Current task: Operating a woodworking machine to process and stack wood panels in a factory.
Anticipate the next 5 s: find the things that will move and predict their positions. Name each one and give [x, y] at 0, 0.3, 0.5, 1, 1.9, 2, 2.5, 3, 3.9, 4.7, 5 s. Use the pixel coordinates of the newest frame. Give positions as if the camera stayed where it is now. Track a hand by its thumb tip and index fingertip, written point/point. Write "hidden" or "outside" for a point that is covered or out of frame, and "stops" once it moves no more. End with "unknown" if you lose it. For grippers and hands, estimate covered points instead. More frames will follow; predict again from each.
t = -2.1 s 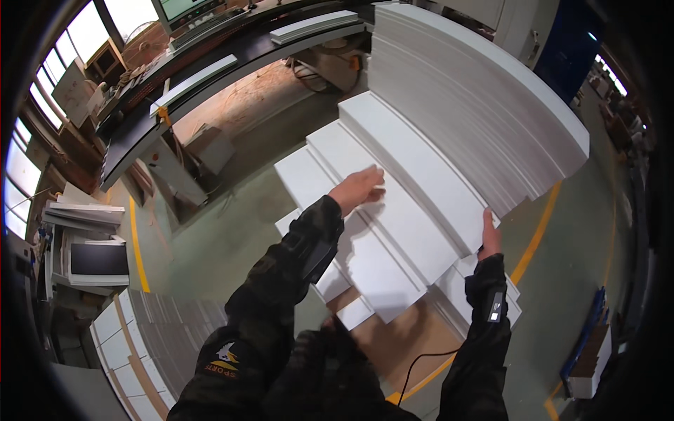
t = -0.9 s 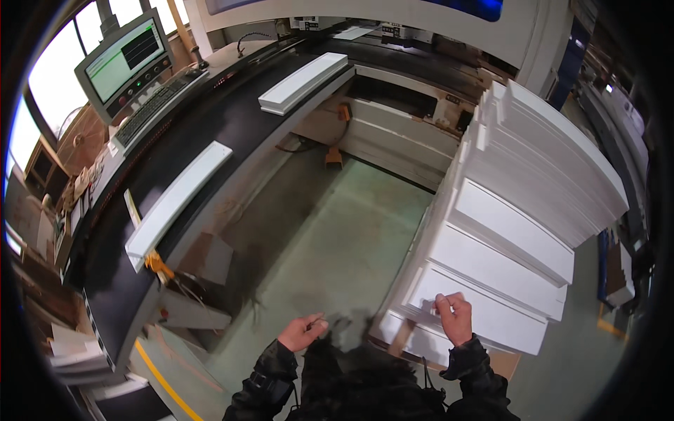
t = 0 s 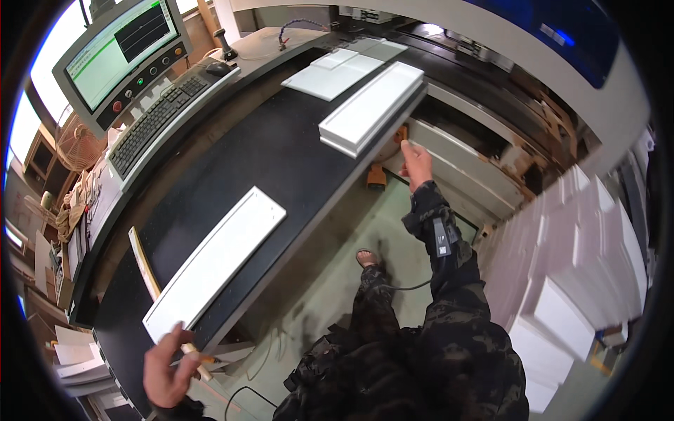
white grooved drilled panel: [345, 55] [345, 55] [345, 55] [316, 48] [236, 228] [238, 228] [232, 214] stops
white grooved panel: [372, 102] [372, 102] [372, 102] [372, 102] [376, 105] [379, 103] [346, 66] [339, 52] [325, 55] [324, 62] [311, 66]
left hand: [199, 357]/[181, 325] [265, 146]/[246, 119] [285, 106]/[266, 95] [294, 89]/[277, 82] [215, 296]/[186, 269] [213, 295]/[184, 265] [299, 114]/[297, 106] [340, 89]/[328, 82] [342, 87]/[331, 79] [338, 74]/[326, 74] [334, 97]/[320, 95]
right hand: [402, 142]/[408, 147] [396, 91]/[412, 97] [396, 89]/[409, 92] [419, 99]/[425, 105] [398, 90]/[400, 96] [401, 87]/[402, 92] [378, 56]/[377, 59] [349, 58]/[349, 62] [335, 60]/[335, 64] [333, 67]/[339, 73] [329, 65]/[332, 70]

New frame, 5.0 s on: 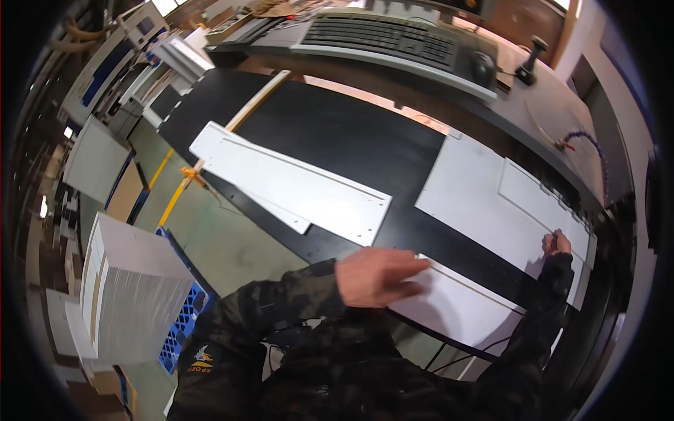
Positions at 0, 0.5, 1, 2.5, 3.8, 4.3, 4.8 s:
white grooved drilled panel: [276, 210] [275, 211] [240, 183] [240, 183] [240, 183] hidden hidden
white grooved drilled panel: [290, 184] [277, 177] [270, 168] stops
white grooved panel: [542, 205] [599, 278] stops
yellow air blow gun: [191, 175] [191, 175] [191, 175] [253, 197] [191, 180] [179, 160] [187, 173]
left hand: [417, 291]/[427, 263] [241, 190]/[231, 173] [180, 168]/[171, 160] [227, 182]/[226, 167] [224, 179]/[222, 165] [201, 227]/[202, 222] [210, 240]/[217, 234]
right hand: [558, 227]/[551, 234] [362, 222]/[379, 228] [302, 204]/[322, 215] [224, 199]/[250, 192] [174, 187]/[189, 178] [174, 167]/[179, 163] [235, 201]/[243, 205]

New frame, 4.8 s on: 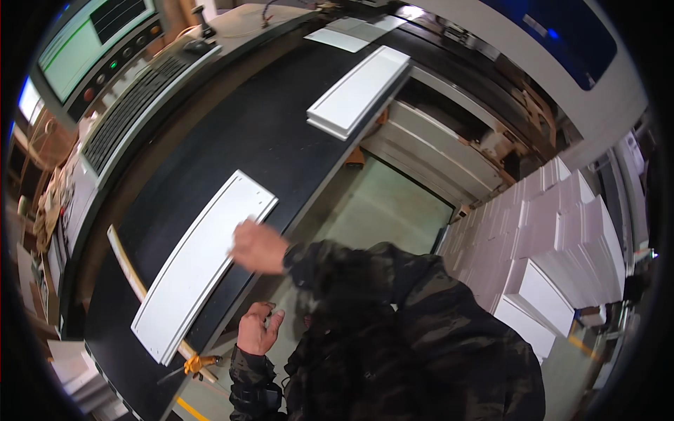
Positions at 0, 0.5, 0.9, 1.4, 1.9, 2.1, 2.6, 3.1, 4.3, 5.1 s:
left hand: [283, 314]/[275, 308] [337, 168]/[323, 157] [333, 154]/[325, 149] [332, 153]/[326, 150] [328, 155]/[323, 153] stops
right hand: [236, 253]/[241, 250] [383, 89]/[395, 94] [379, 76]/[393, 84] [385, 83]/[392, 90] [378, 78]/[395, 91] stops

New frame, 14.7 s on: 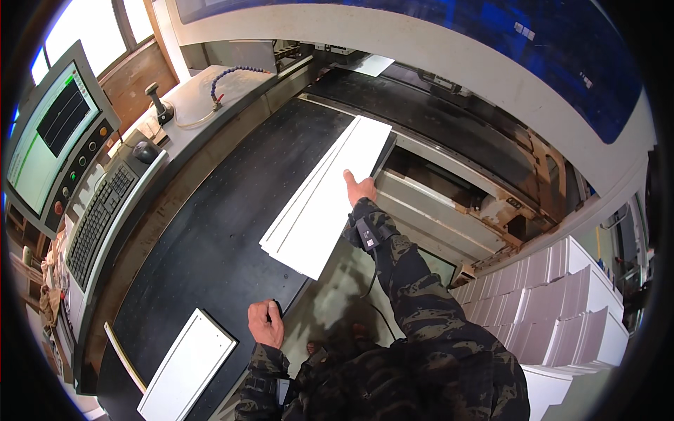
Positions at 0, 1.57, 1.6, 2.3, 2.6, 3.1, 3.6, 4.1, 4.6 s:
left hand: [272, 305]/[273, 305] [241, 355]/[207, 327] [244, 353]/[210, 323] [230, 364]/[188, 325] [228, 364]/[190, 326] stops

